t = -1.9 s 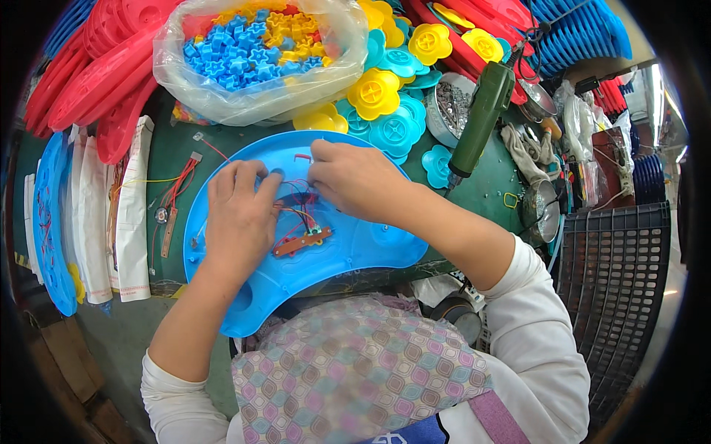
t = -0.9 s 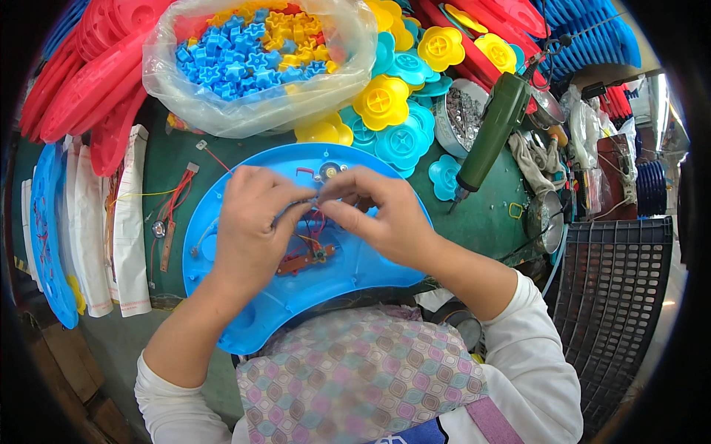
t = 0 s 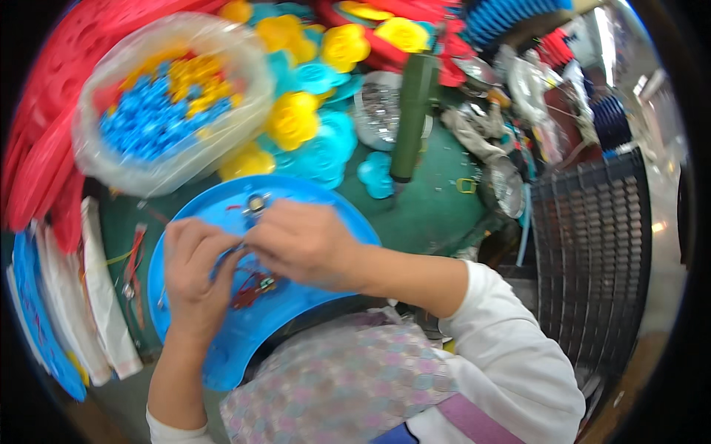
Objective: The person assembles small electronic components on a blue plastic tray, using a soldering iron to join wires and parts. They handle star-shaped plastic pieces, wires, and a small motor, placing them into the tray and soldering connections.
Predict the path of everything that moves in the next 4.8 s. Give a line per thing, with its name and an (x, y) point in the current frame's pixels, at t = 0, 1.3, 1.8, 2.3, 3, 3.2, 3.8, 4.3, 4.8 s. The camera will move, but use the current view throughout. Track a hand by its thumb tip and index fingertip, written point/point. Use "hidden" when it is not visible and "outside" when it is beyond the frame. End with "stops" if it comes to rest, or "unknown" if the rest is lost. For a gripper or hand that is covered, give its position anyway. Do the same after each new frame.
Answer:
thin metal screwdriver bit: hidden hidden hidden hidden hidden hidden (441, 123) (249, 216) (253, 212)
left hand: (233, 253)/(231, 241) (215, 239)/(219, 231) (226, 244)/(228, 235) (232, 254)/(237, 241) (234, 248)/(232, 239) (237, 247)/(235, 238) (239, 250)/(236, 240) (238, 258)/(232, 246) (242, 253)/(238, 242)
right hand: (260, 249)/(254, 241) (376, 225)/(382, 214) (456, 150)/(462, 141) (401, 128)/(413, 106) (395, 131)/(396, 125) (405, 134)/(399, 122) (457, 135)/(465, 126) (263, 236)/(257, 224) (262, 219)/(265, 210)

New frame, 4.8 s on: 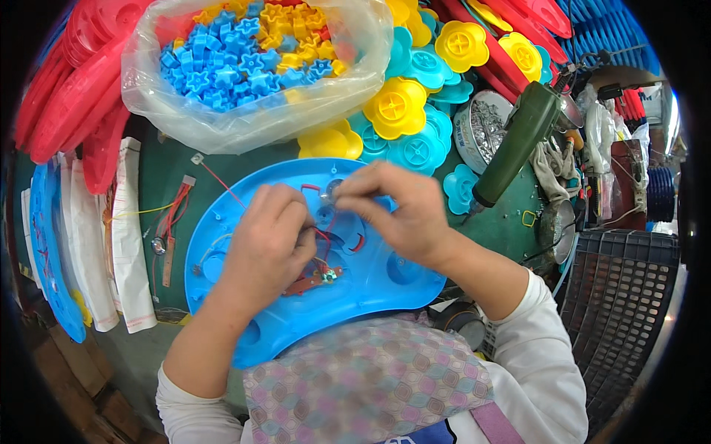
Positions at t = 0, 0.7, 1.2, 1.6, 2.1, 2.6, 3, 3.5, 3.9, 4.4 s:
brown circuit board with red wires: (314, 279) (329, 275) (324, 271) stops
thin metal screwdriver bit: (331, 198) (388, 224) (333, 231) (336, 236) (331, 239) (334, 243) (332, 242) (336, 240) (332, 236) (342, 229)
left hand: (302, 233)/(303, 224) (309, 246)/(310, 234) (310, 243)/(313, 229) (318, 252)/(321, 233) (317, 258)/(321, 234) (318, 258)/(321, 235) (315, 257)/(316, 232) (315, 255)/(316, 234) (320, 254)/(319, 232) (323, 239)/(310, 222)
right hand: (340, 207)/(347, 199) (387, 240)/(404, 223) (349, 257)/(344, 235) (345, 254)/(347, 235) (346, 271)/(342, 247) (346, 266)/(345, 245) (345, 275)/(349, 257) (348, 261)/(350, 242) (346, 258)/(341, 238) (362, 248)/(354, 229)

